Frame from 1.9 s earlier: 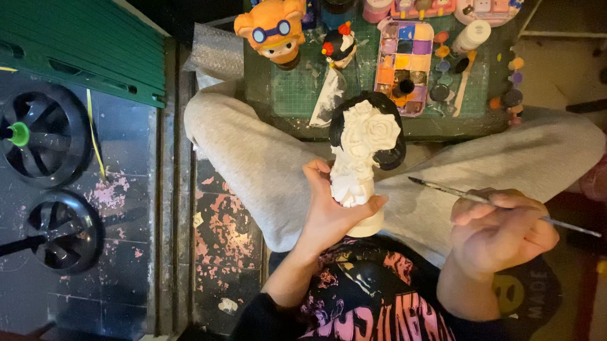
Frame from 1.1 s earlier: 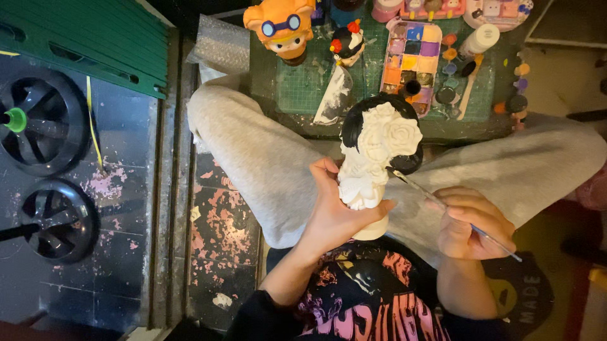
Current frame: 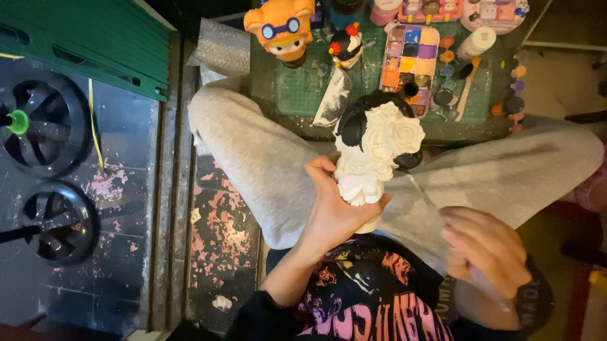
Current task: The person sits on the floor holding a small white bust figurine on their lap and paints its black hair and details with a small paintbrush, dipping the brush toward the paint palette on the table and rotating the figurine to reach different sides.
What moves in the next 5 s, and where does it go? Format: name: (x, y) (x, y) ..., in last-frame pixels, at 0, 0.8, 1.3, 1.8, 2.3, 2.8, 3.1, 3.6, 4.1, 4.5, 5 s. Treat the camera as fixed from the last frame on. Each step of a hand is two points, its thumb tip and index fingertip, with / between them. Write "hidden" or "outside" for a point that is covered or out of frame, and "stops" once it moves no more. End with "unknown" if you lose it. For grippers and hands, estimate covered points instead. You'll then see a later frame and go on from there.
white bust figurine with black hair: (374, 157) (368, 155) (368, 155) (368, 157) (372, 160) (382, 162) (396, 161) (394, 158) (382, 152) (380, 156) (376, 158)
thin blue paintbrush: (453, 232) (436, 230) (443, 232) (443, 232) (434, 233) (459, 212) (479, 208) (441, 208) (454, 234) (454, 237) (445, 237)
left hand: (387, 196)/(337, 169) (380, 192)/(333, 166) (380, 193)/(333, 168) (381, 195)/(334, 166) (386, 197)/(342, 165) (385, 193)/(367, 170) (400, 184)/(407, 174) (411, 191)/(377, 171) (407, 193)/(361, 169) (404, 199)/(355, 170) (399, 199)/(352, 171)
right hand: (444, 228)/(444, 220) (436, 227)/(433, 218) (434, 218)/(439, 215) (433, 223)/(439, 215) (419, 221)/(427, 209) (469, 215)/(467, 212) (464, 204)/(458, 195) (426, 188)/(425, 182) (440, 217)/(440, 207) (459, 226)/(448, 208) (451, 239)/(439, 209)

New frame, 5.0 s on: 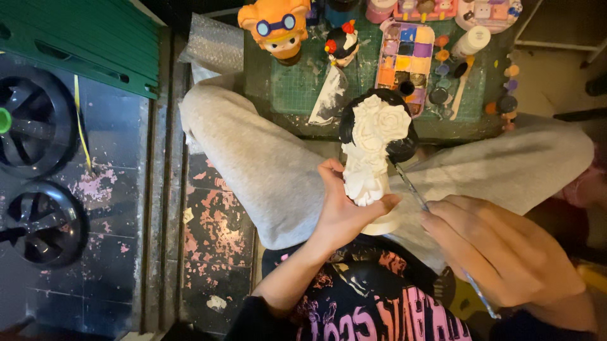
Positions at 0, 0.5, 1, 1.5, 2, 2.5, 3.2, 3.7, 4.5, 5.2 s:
white bust figurine with black hair: (373, 156) (373, 156) (366, 160) (337, 171) (333, 174) (346, 150) (350, 137) (337, 145) (330, 141) (342, 134)
thin blue paintbrush: (443, 236) (439, 237) (433, 235) (435, 222) (426, 203) (477, 104) outside outside (497, 184) hidden
cup with white lid: hidden hidden hidden hidden hidden hidden outside (501, 118) (445, 184) outside
left hand: (395, 198)/(348, 170) (395, 197)/(348, 170) (386, 199)/(343, 172) (354, 203)/(318, 181) (350, 205)/(316, 182) (363, 182)/(326, 158) (367, 168)/(332, 140) (353, 181)/(321, 150) (346, 173)/(312, 146) (359, 166)/(325, 138)
right hand: (448, 237)/(437, 208) (443, 237)/(433, 211) (441, 234)/(430, 209) (431, 220)/(432, 217) (429, 213)/(427, 198) (439, 120)/(456, 127) outside (476, 132)/(549, 139) (429, 198)/(487, 210) outside

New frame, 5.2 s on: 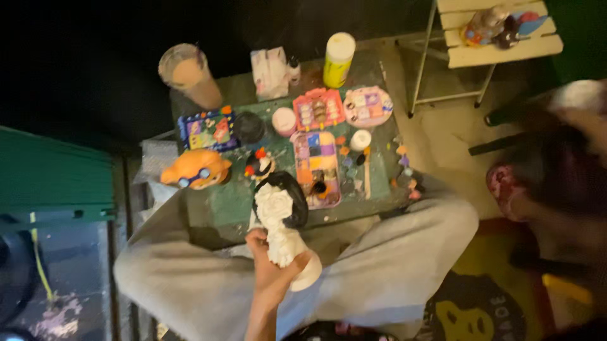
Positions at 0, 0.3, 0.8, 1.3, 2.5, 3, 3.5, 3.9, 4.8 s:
white bust figurine with black hair: (284, 227) (297, 218) (310, 218) (300, 233) (291, 254) (292, 254) (297, 257) (299, 259) (300, 262)
thin blue paintbrush: hidden hidden hidden (416, 251) (373, 336) (379, 322) (410, 302) (415, 284) (421, 308)
left hand: (305, 254)/(269, 235) (320, 247)/(284, 226) (331, 248)/(294, 229) (321, 262)/(282, 245) (312, 285)/(262, 274) (311, 288)/(262, 277) (318, 296)/(270, 278) (319, 299)/(271, 277) (321, 304)/(272, 279)
right hand: (466, 135)/(516, 130) (371, 131)/(392, 121) (376, 134)/(387, 125) (480, 294)/(424, 254) (375, 326)/(367, 323) (378, 314)/(376, 312) (406, 300)/(403, 290) (427, 284)/(416, 273) (426, 324)/(419, 299)

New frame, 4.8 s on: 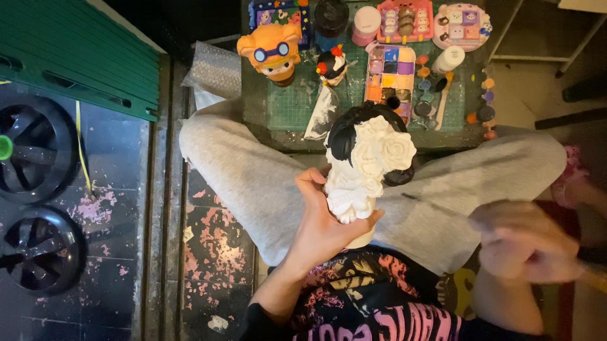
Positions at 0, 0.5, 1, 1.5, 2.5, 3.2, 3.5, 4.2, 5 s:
white bust figurine with black hair: (362, 170) (361, 169) (361, 169) (350, 161) (338, 155) (336, 152) (339, 153) (335, 154) (334, 154)
thin blue paintbrush: (493, 230) (469, 250) (450, 250) (501, 239) (418, 136) (484, 155) (484, 154) (422, 131) (452, 144)
left hand: (376, 214)/(329, 181) (376, 212)/(329, 181) (377, 209)/(330, 182) (366, 199)/(324, 174) (352, 184)/(317, 159) (351, 181)/(316, 160) (353, 180)/(320, 159) (347, 181)/(316, 162) (345, 185)/(315, 161)
right hand: (497, 244)/(491, 222) (466, 242)/(471, 234) (440, 243)/(451, 234) (492, 223)/(494, 214) (410, 130)/(413, 126) (498, 147)/(482, 160) (514, 145)/(493, 160) (416, 125)/(417, 122) (455, 137)/(447, 140)

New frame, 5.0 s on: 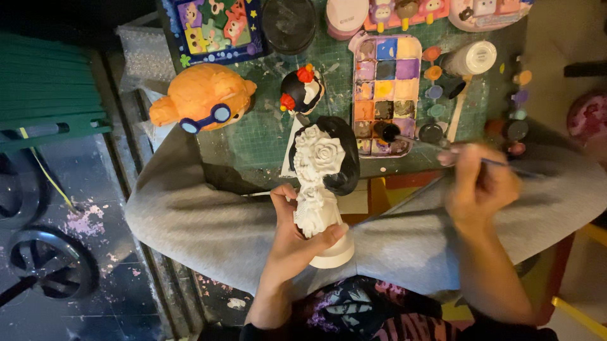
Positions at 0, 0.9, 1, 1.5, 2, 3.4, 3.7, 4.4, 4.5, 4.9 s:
white bust figurine with black hair: (322, 188) (357, 195) (363, 191) (375, 207) (377, 209) (380, 226) stops
thin blue paintbrush: (467, 156) (495, 242) (491, 248) (516, 258) (498, 281) (497, 325) (484, 329) stops
left hand: (340, 228)/(301, 198) (359, 231)/(329, 200) (376, 223)/(343, 191) (401, 263)/(393, 216) (401, 264)/(392, 218) (400, 284)/(391, 224) (401, 285)/(392, 222) (399, 284)/(391, 225) (399, 283)/(393, 231) (401, 279)/(393, 223)
right hand: (471, 148)/(461, 150) (507, 298)/(485, 252) (488, 260)/(484, 242) (504, 252)/(497, 247) (480, 266)/(484, 264) (461, 288)/(470, 289) (455, 298)/(463, 307) (456, 294)/(461, 304) stops

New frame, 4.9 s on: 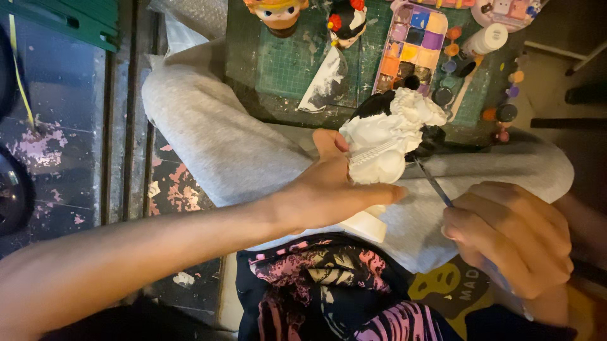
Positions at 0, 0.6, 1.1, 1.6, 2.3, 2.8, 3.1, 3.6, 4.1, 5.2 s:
white bust figurine with black hair: (386, 152) (385, 152) (385, 152) (385, 153) (384, 153) (382, 154) (384, 154) (383, 154) (384, 155) (377, 181)
thin blue paintbrush: (472, 235) (470, 229) (477, 233) (491, 243) (483, 231) (483, 231) (480, 234) (475, 234) (481, 233) (455, 272)
left hand: (399, 198)/(395, 162) (398, 199)/(393, 163) (397, 201)/(396, 167) (397, 199)/(388, 165) (396, 199)/(393, 163) (394, 201)/(387, 172) (396, 200)/(392, 167) (395, 200)/(388, 171) (395, 201)/(384, 170) (369, 229)/(340, 184)
right hand: (450, 207)/(454, 207) (448, 224)/(457, 210) (450, 214)/(460, 208) (453, 219)/(459, 213) (457, 202)/(466, 201) (455, 207)/(468, 205) (445, 212)/(456, 206) (447, 210)/(457, 205) (454, 210)/(465, 205) (429, 281)/(454, 264)

